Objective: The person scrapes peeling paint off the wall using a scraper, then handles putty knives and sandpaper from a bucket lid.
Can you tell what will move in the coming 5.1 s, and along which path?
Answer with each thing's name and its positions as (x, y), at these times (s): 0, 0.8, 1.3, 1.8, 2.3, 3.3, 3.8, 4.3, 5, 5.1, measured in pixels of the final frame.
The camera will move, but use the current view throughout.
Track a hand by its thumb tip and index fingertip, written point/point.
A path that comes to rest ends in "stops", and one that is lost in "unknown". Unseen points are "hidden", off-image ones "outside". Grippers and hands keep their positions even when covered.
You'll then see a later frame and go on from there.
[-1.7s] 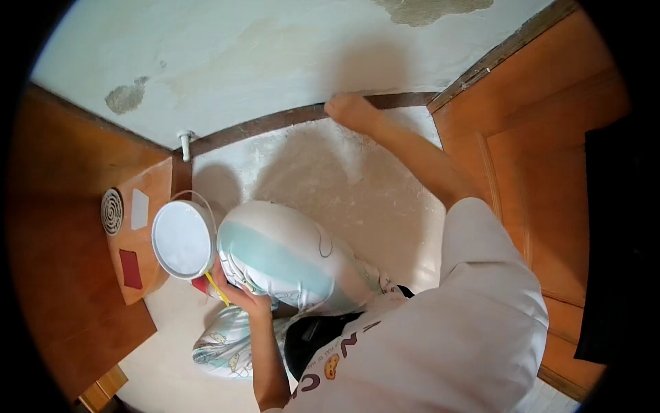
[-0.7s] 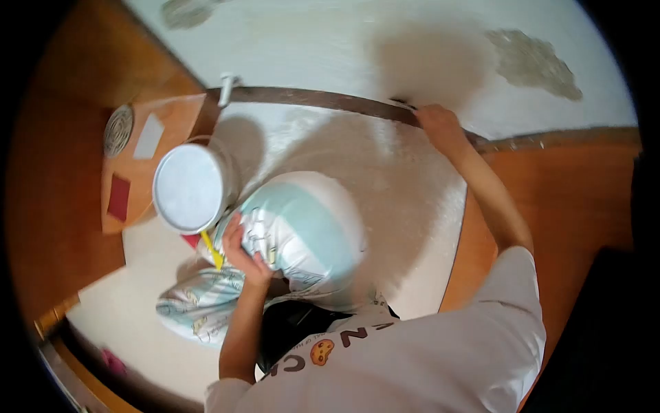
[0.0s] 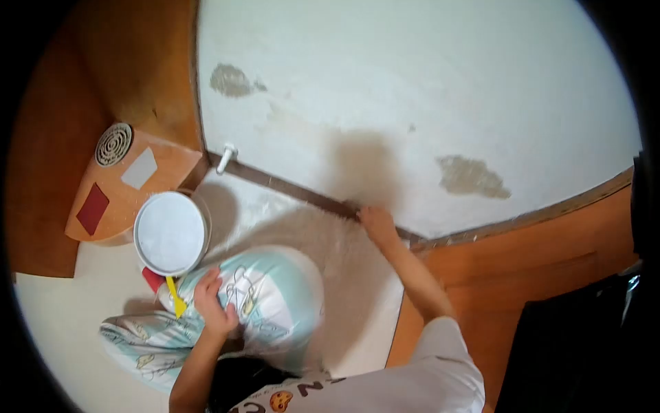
blue-handled metal scraper: (356, 208) (444, 131) (426, 125) (409, 139) (369, 230) (330, 303) (445, 250) (394, 213) (368, 222) (430, 226)
left hand: (231, 301)/(218, 280) (233, 284)/(224, 265) (251, 294)/(240, 258) (258, 283)/(248, 248) (257, 288)/(249, 254) (190, 311)/(182, 289) (244, 325)/(263, 335) (231, 305)/(251, 316) (208, 316)/(227, 327) (207, 330)/(227, 339)
right hand: (363, 214)/(368, 214) (501, 114)/(487, 109) (509, 106)/(462, 116) (440, 127)/(414, 143) (417, 136)/(395, 153) (326, 283)/(327, 283) (450, 264)/(450, 259) (407, 231)/(412, 221) (382, 239)/(387, 233) (433, 248)/(437, 242)

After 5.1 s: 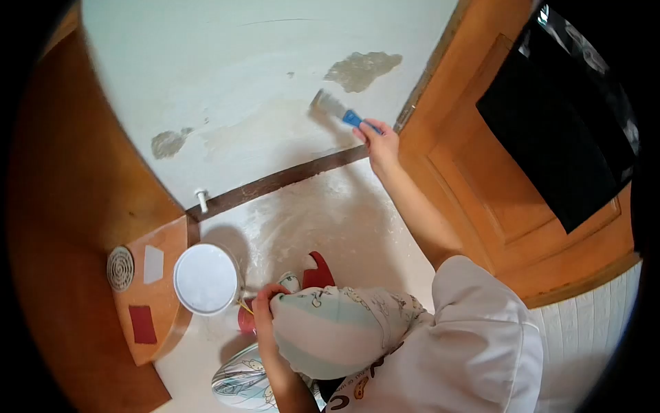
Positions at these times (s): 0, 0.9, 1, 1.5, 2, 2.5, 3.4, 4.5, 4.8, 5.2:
blue-handled metal scraper: (348, 116) (378, 54) (372, 47) (350, 47) (347, 48) (341, 51) (341, 46) (346, 57) (343, 64) (375, 38)
left hand: (263, 291)/(285, 293) (285, 245)/(300, 255) (285, 245)/(301, 256) (285, 242)/(301, 253) (286, 246)/(302, 258) (285, 244)/(301, 255) (285, 242)/(299, 252) (285, 246)/(300, 257) stops
right hand: (361, 125)/(363, 120) (394, 61)/(398, 53) (387, 51)/(389, 43) (353, 43)/(352, 38) (352, 43)/(352, 36) (345, 49)/(343, 43) (346, 45)/(342, 39) (354, 53)/(351, 47) (348, 59)/(346, 54) (388, 36)/(388, 30)

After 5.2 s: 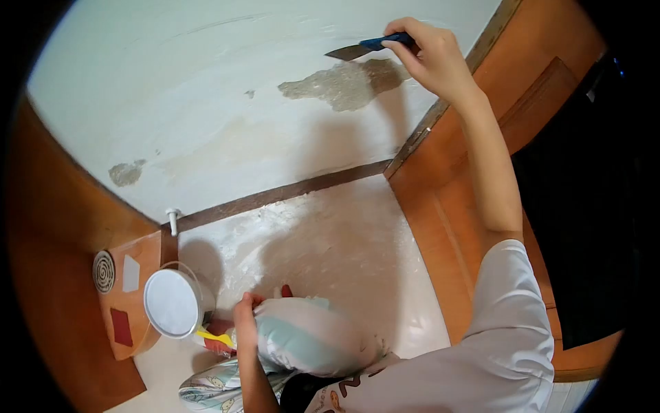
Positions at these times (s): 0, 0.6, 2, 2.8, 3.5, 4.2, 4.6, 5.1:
blue-handled metal scraper: (369, 44) (378, 41) (305, 57) (304, 85) (307, 68) (422, 306) (392, 232) (364, 207)
left hand: (243, 294)/(263, 304) (242, 294)/(263, 304) (242, 295)/(261, 302) (237, 298)/(257, 305) (238, 300)/(258, 306) (282, 287)/(290, 284) (333, 316)/(322, 296) (304, 267)/(298, 267)
right hand: (390, 42)/(391, 33) (397, 36)/(397, 27) (314, 53)/(308, 46) (323, 76)/(307, 73) (318, 66)/(314, 59) (427, 303)/(429, 300) (409, 238)/(415, 232) (392, 213)/(392, 202)

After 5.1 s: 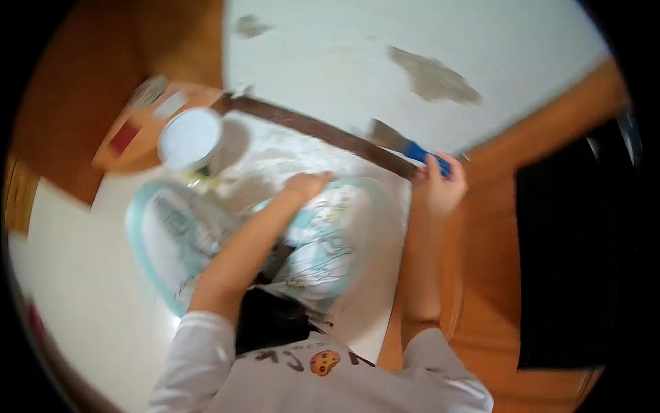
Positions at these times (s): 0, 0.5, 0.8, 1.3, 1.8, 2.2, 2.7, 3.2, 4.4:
blue-handled metal scraper: (410, 149) (266, 151) (182, 135) (149, 133) stops
yellow plastic putty knife: (202, 183) (202, 183) (202, 183) (202, 183) (206, 184) (209, 185) (239, 210) (244, 188) (160, 195)
left hand: (329, 178)/(319, 183) (261, 164)/(278, 181) (176, 137)/(189, 146) (146, 135)/(142, 139) (187, 176)/(177, 152) (195, 169)/(184, 150) (201, 169)/(186, 151) (243, 206)/(229, 189) (173, 206)/(177, 205)
right hand: (431, 155)/(433, 151) (274, 169)/(271, 155) (204, 184)/(203, 171) (224, 180)/(227, 176) (212, 188)/(213, 189) (220, 190)/(225, 190) (247, 212)/(251, 213) (253, 192)/(249, 191) (220, 178)/(217, 171)

